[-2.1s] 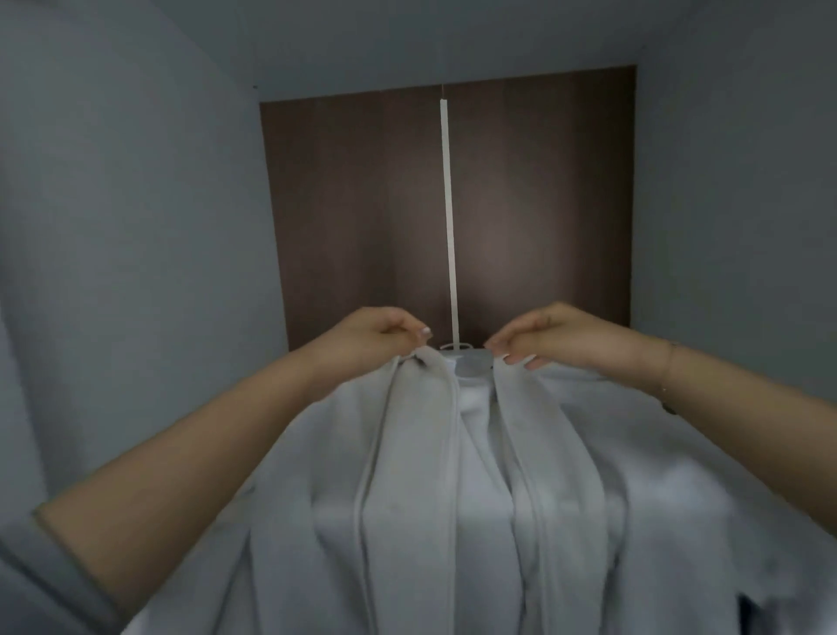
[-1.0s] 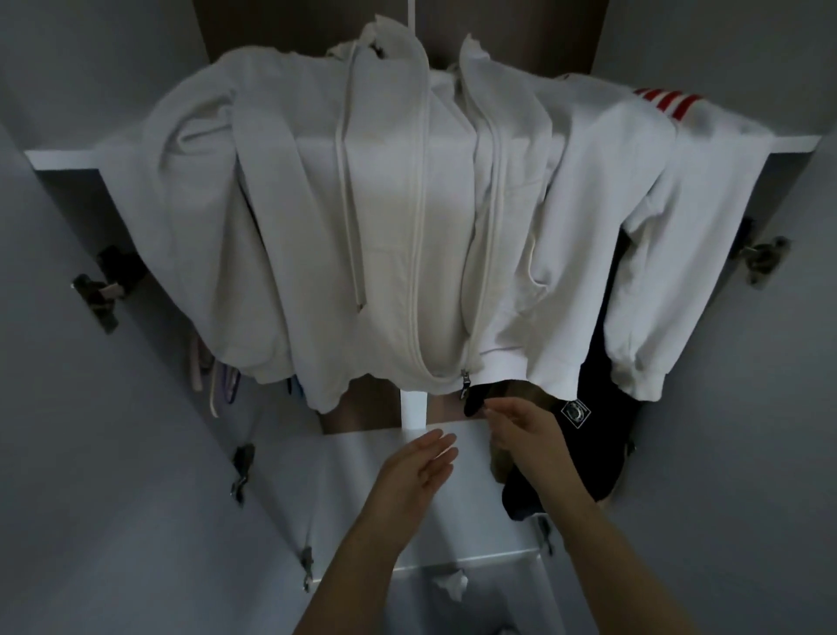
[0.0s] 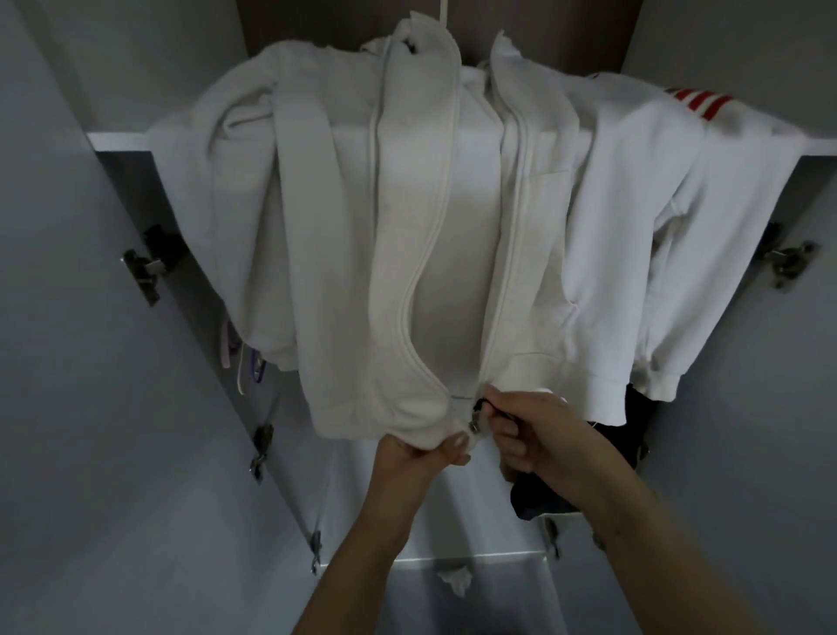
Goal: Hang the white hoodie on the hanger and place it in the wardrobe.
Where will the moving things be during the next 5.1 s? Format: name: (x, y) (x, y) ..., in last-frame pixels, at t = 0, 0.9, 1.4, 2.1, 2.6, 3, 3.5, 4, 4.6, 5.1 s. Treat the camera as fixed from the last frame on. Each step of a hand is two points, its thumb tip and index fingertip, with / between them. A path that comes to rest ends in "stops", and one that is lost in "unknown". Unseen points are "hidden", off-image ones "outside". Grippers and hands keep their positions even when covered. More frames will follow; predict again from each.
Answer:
white hoodie with red stripes: (451, 236) (443, 248) (446, 267) (466, 251) (460, 260) (485, 243) (491, 225) (484, 191) (486, 194) (496, 199)
left hand: (468, 440)/(461, 422) (419, 443)/(435, 445) (394, 484)/(401, 510) (481, 290)/(471, 302) (448, 308)/(441, 295) (502, 161)/(497, 166) (513, 97)/(487, 91) (508, 89)/(485, 94) (533, 63)/(504, 54) (519, 68)/(504, 59)
right hand: (478, 389)/(487, 420) (436, 377)/(465, 387) (489, 215)/(526, 227) (476, 187)/(503, 202) (513, 56)/(539, 103) (510, 46)/(538, 101) outside/(550, 24) outside outside/(566, 71) outside

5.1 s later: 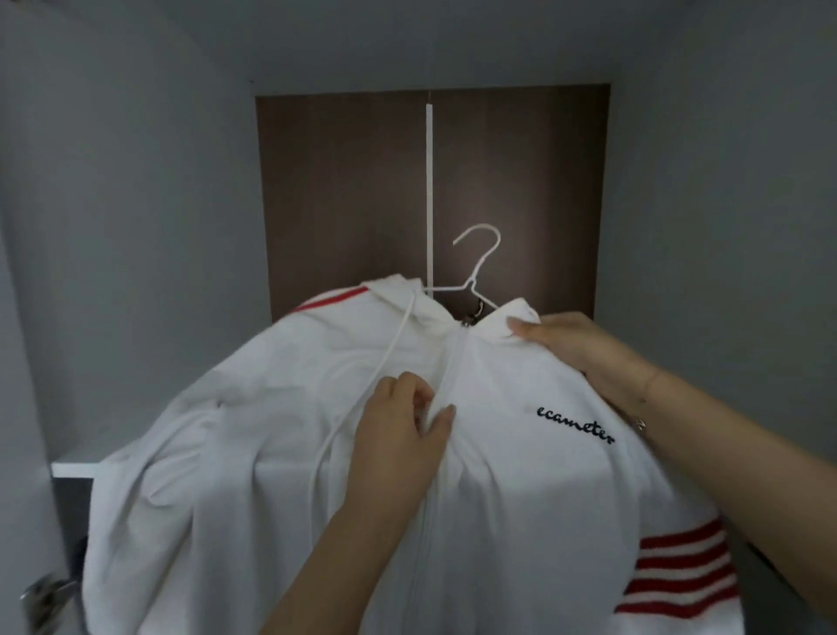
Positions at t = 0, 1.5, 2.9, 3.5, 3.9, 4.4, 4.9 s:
white hoodie with red stripes: (458, 504) outside outside outside outside outside outside
white hanger: (472, 281) outside outside outside outside (586, 570) (601, 529)
left hand: (450, 406)/(434, 402) outside outside outside outside (535, 616)/(545, 598) (562, 578)/(573, 561)
right hand: (505, 320)/(507, 339) outside outside outside outside (612, 623)/outside (603, 602)/(620, 593)

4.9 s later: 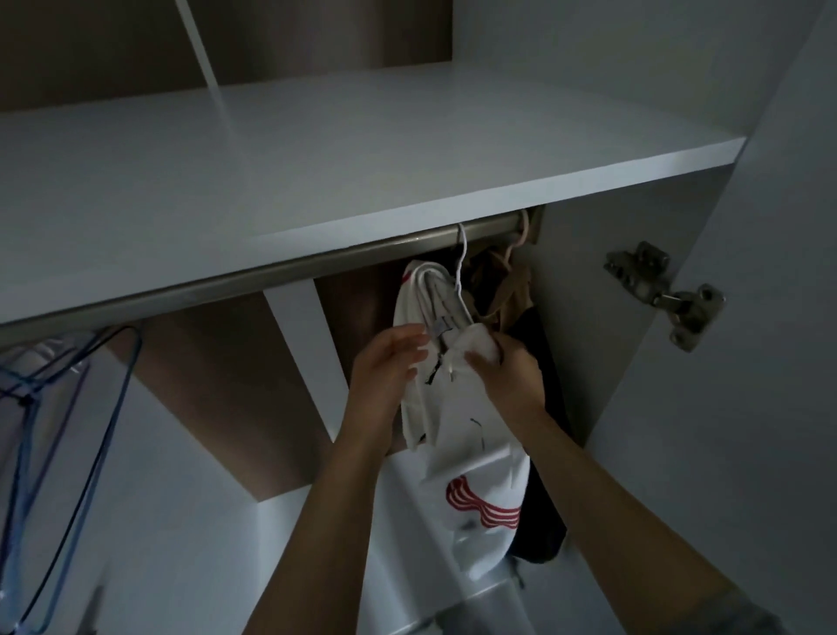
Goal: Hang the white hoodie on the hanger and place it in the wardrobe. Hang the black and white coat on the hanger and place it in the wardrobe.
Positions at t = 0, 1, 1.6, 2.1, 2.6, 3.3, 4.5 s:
left hand: (419, 347)/(429, 327) outside unknown

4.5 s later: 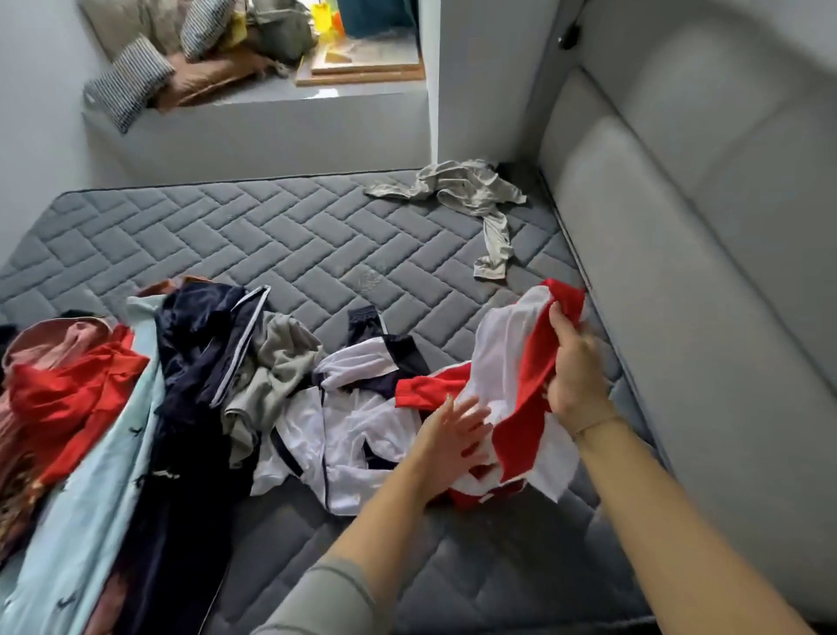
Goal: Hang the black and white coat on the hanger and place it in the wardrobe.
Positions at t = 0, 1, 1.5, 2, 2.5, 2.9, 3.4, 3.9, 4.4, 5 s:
red and white jacket: (510, 393) (473, 414) (473, 414) (473, 414) hidden hidden hidden hidden hidden hidden
black and white coat: (347, 419) (348, 410) (250, 491) outside hidden hidden hidden hidden hidden hidden
left hand: (452, 394)/(480, 400) (296, 463)/(307, 461) (211, 527)/(214, 530) outside unknown
right hand: (546, 303)/(536, 303) (375, 463)/(363, 456) (286, 492)/(266, 481) outside unknown

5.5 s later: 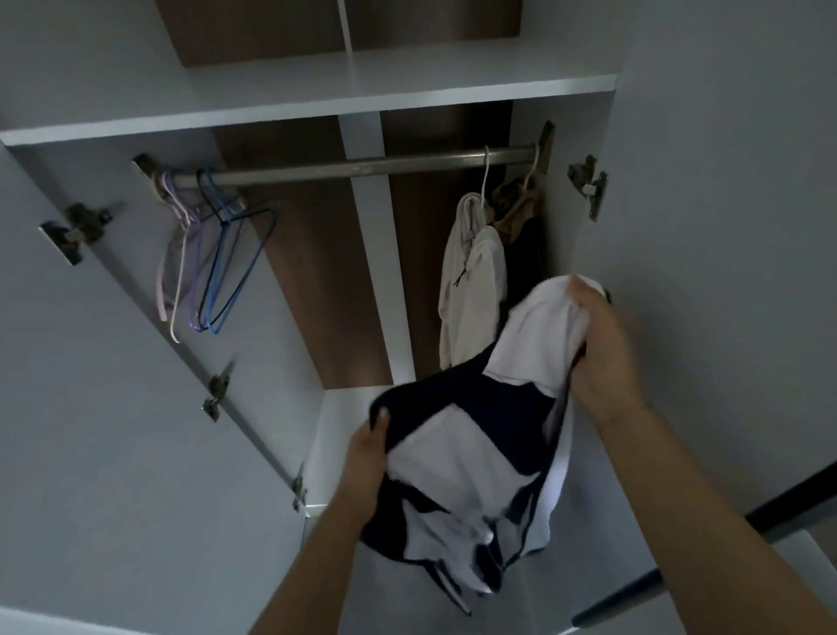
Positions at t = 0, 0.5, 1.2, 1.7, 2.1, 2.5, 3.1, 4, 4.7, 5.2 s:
black and white coat: (477, 439) (382, 461) (279, 414) (225, 379) (146, 357) (159, 359) (158, 374) (237, 462) (293, 482) (313, 464)
blue hanger: (230, 251) (230, 251) (230, 251) (230, 251) (223, 240) (222, 242) (258, 255) (372, 383) (350, 453) (323, 417)
left hand: (390, 401)/(411, 414) (368, 301)/(376, 329) (191, 414)/(202, 405) (140, 317)/(159, 331) (158, 294)/(166, 301) (143, 322)/(158, 318) (151, 329)/(156, 322) (210, 332)/(214, 334) (277, 383)/(269, 389) (277, 359)/(276, 361)
right hand: (569, 282)/(549, 283) (403, 383)/(397, 378) (301, 255)/(305, 277) (296, 324)/(306, 324) (196, 263)/(207, 272) (180, 248)/(199, 261) (241, 273)/(232, 282) (357, 351)/(375, 387) (345, 423)/(368, 458) (316, 416)/(353, 446)

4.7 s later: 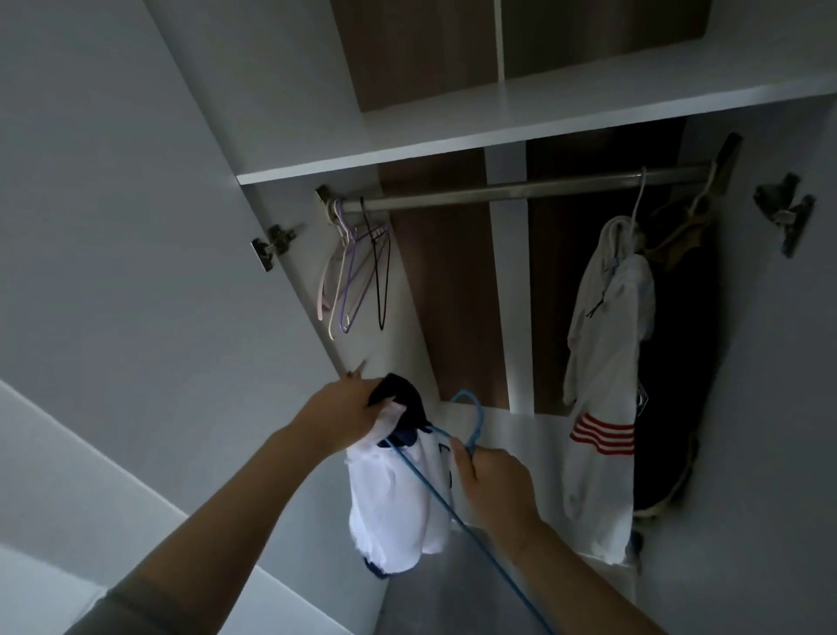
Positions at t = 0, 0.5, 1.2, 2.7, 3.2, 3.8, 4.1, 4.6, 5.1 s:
black and white coat: (396, 484) (415, 473) (358, 457) (433, 445) (406, 417) (388, 348) (378, 282) (397, 100) (466, 3)
blue hanger: (451, 471) (427, 429) (374, 246) (418, 358) (376, 308) (384, 227) (373, 149) outside outside
left hand: (395, 391)/(388, 394) (397, 369)/(397, 370) (304, 289)/(316, 299) (362, 365)/(368, 369) (335, 332)/(339, 324) (332, 262)/(327, 273) (333, 180)/(340, 148) outside outside
right hand: (450, 441)/(467, 482) (422, 429)/(453, 467) (436, 408)/(419, 393) (491, 300)/(494, 305) (462, 297)/(450, 273) (435, 233)/(440, 242) (426, 161)/(432, 175) outside outside

